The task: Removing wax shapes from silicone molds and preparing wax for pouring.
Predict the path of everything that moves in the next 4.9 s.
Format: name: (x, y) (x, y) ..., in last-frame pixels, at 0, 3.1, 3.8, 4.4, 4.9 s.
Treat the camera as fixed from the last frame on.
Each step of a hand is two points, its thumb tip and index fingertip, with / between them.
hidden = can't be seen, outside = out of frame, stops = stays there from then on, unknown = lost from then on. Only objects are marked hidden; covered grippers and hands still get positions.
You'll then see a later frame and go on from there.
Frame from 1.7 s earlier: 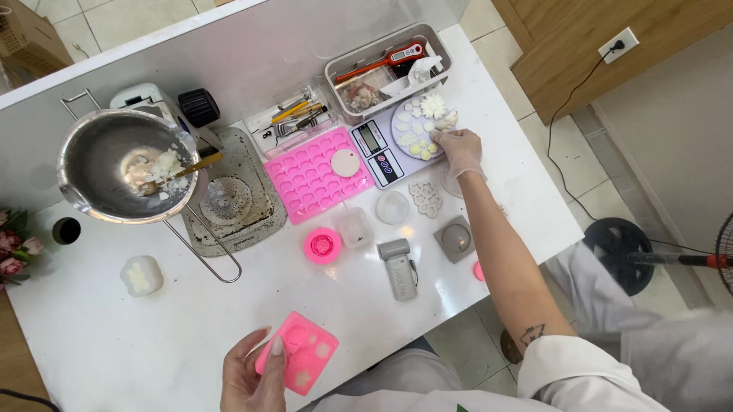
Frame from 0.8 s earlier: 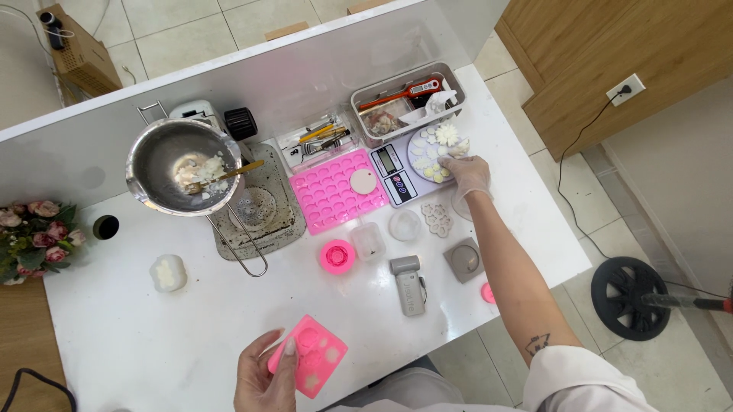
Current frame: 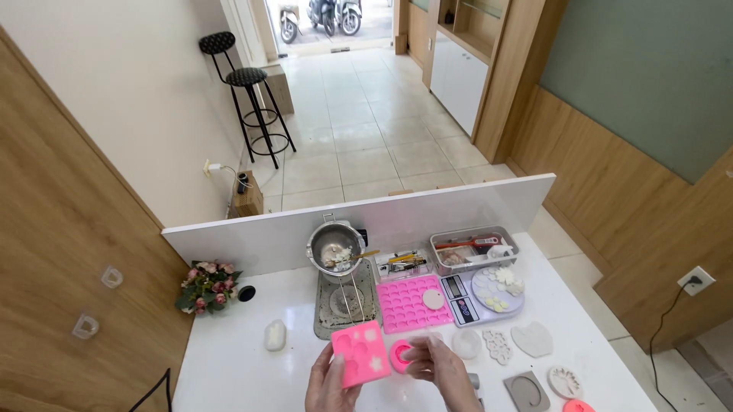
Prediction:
pink square silicone flower mold: (361, 353) (367, 357) (369, 363) stops
left hand: (339, 363)/(337, 349) (359, 351)/(361, 352) stops
right hand: (438, 338)/(413, 344) (374, 354)/(361, 343) (366, 353)/(359, 349) stops

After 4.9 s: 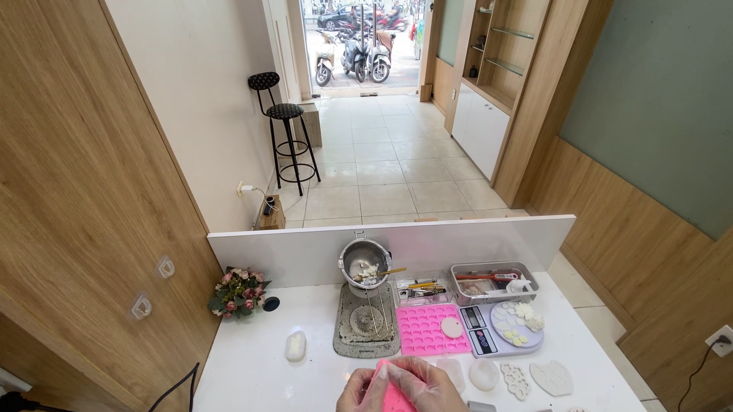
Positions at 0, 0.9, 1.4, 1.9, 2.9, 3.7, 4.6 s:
pink square silicone flower mold: (393, 390) (390, 390) (392, 389) (396, 371) (390, 394) (333, 349) hidden
left hand: (382, 376)/(384, 382) (380, 378)/(381, 387) (382, 376)/(383, 385) (373, 364)/(386, 365) (355, 377)/(375, 379) (295, 328)/(316, 322) unknown
right hand: (395, 374)/(386, 370) (394, 377)/(384, 375) (396, 374)/(385, 374) (416, 351)/(407, 347) (413, 362)/(395, 366) (417, 106)/(425, 85) (442, 309)/(427, 285)

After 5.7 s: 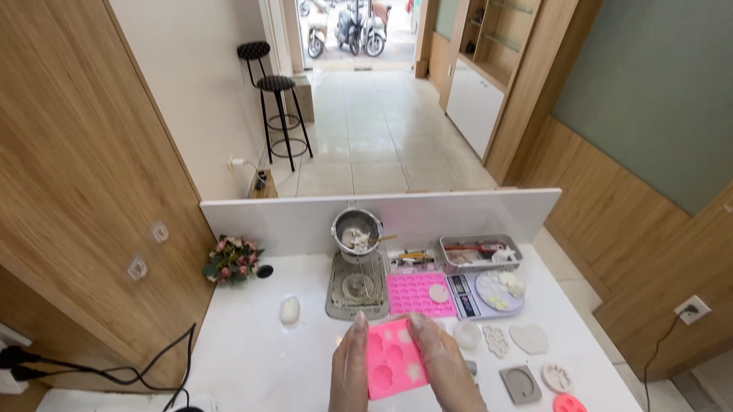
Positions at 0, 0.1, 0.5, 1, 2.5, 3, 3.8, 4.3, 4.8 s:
pink square silicone flower mold: (394, 358) (395, 356) (400, 360) (414, 345) (459, 401) (425, 389) (424, 395) (413, 373) (407, 361)
left hand: (360, 325)/(382, 329) (354, 329)/(381, 336) (369, 341)/(388, 336) (384, 334)/(394, 326) (448, 362)/(450, 391) (413, 355)/(413, 384) (407, 354)/(406, 385) (425, 371)/(407, 350) (406, 354)/(394, 343)
right hand: (420, 321)/(406, 329) (424, 320)/(412, 319) (427, 322)/(407, 341) (431, 321)/(421, 322) (484, 359)/(463, 369) (446, 346)/(435, 361) (451, 351)/(442, 372) (446, 343)/(434, 354) (446, 347)/(430, 358)

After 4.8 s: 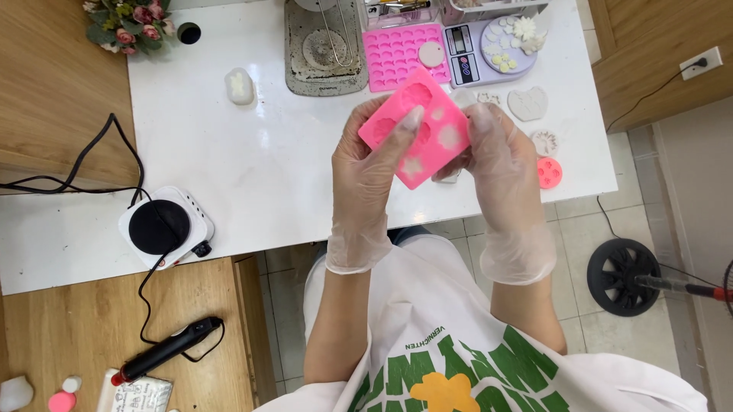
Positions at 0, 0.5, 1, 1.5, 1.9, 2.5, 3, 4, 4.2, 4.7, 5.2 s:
pink square silicone flower mold: (417, 128) (417, 136) (447, 112) (460, 146) (457, 161) (449, 163) (445, 158) (438, 177) (431, 160) (422, 132) (423, 138)
left hand: (418, 119)/(398, 103) (419, 116)/(395, 95) (444, 149)/(434, 123) (412, 123)/(422, 148) (413, 136)/(432, 171) (405, 130)/(416, 173) (407, 133)/(422, 155) (404, 135)/(425, 117) (409, 121)/(429, 124) (436, 136)/(414, 125) (442, 139)/(417, 112)
right hand: (480, 110)/(448, 124) (466, 117)/(448, 134) (503, 95)/(474, 110) (435, 136)/(467, 106) (456, 138)/(464, 126) (459, 139)/(462, 137) (451, 128)/(460, 119) (459, 127)/(445, 138) (459, 116)/(444, 128) (465, 97)/(457, 125) (478, 101)/(458, 131)

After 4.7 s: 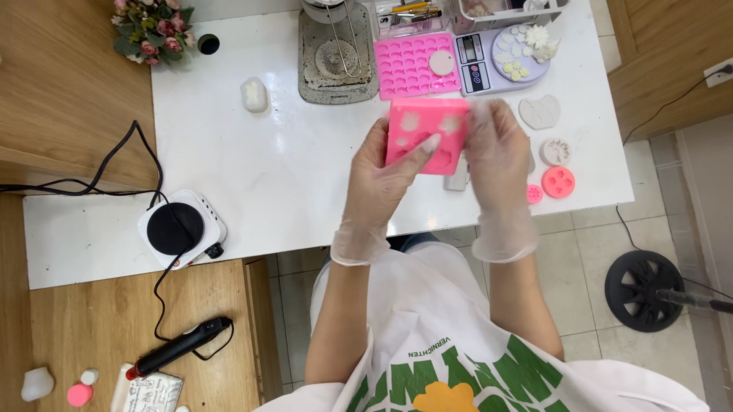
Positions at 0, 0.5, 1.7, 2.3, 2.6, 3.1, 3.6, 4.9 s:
pink square silicone flower mold: (427, 136) (427, 142) (428, 131) (443, 128) (444, 130) (447, 131) (449, 149) (453, 159)
left hand: (440, 140)/(419, 129) (445, 143)/(422, 117) (421, 124)/(415, 115) (420, 129)/(425, 116) (418, 130)/(425, 118) (419, 128)/(427, 120) (423, 115)/(427, 124) (418, 118)/(437, 145)
right hand: (471, 101)/(464, 128) (483, 104)/(463, 134) (445, 126)/(480, 90) (434, 126)/(473, 88) (430, 131)/(472, 88) (437, 132)/(473, 87) (457, 111)/(458, 108) (481, 114)/(468, 144)

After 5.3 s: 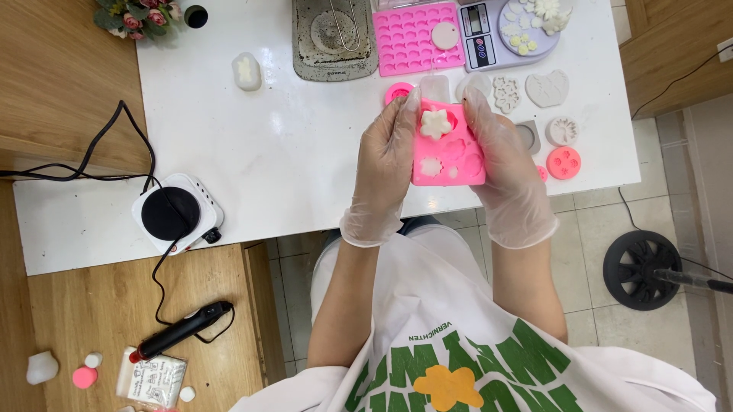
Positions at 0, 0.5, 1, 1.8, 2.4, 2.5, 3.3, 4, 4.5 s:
pink square silicone flower mold: (448, 144) (440, 143) (434, 143) (426, 141) (417, 130) (417, 130) (417, 129) (409, 129) (403, 128)
left hand: (409, 100)/(433, 122) (396, 102)/(419, 124) (394, 101)/(415, 121) (398, 112)/(407, 97) (400, 107)/(403, 105) (400, 106)/(404, 104) (406, 107)/(403, 103) (396, 105)/(397, 109) (373, 104)/(388, 110)
right hand: (473, 89)/(461, 125) (460, 91)/(448, 126) (451, 94)/(441, 129) (432, 99)/(439, 72) (413, 125)/(427, 80) (415, 124)/(428, 80) (424, 119)/(433, 80) (412, 169)/(424, 78) (401, 160)/(412, 79)

